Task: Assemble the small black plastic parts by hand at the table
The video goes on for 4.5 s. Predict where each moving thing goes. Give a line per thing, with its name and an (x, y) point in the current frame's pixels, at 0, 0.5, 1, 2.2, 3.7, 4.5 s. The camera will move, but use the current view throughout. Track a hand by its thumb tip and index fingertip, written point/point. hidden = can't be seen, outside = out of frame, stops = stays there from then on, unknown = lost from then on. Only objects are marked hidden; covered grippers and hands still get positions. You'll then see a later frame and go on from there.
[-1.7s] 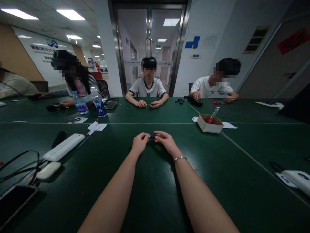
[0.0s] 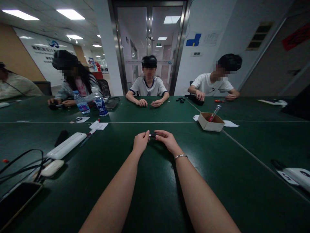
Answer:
left hand: (149, 131)/(149, 140) (148, 132)/(149, 139) (147, 132)/(148, 131) (149, 134)/(151, 131) (150, 135)/(151, 132) (150, 137)/(151, 132)

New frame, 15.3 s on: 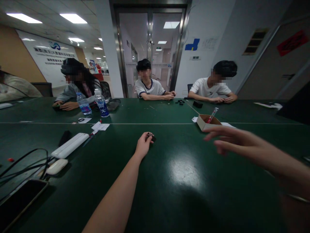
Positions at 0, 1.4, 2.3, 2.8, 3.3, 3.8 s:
left hand: (151, 137)/(152, 135) (151, 134)/(148, 133) (151, 135)/(149, 135) (150, 134)/(149, 136) (147, 131)/(146, 141) (146, 131)/(145, 142)

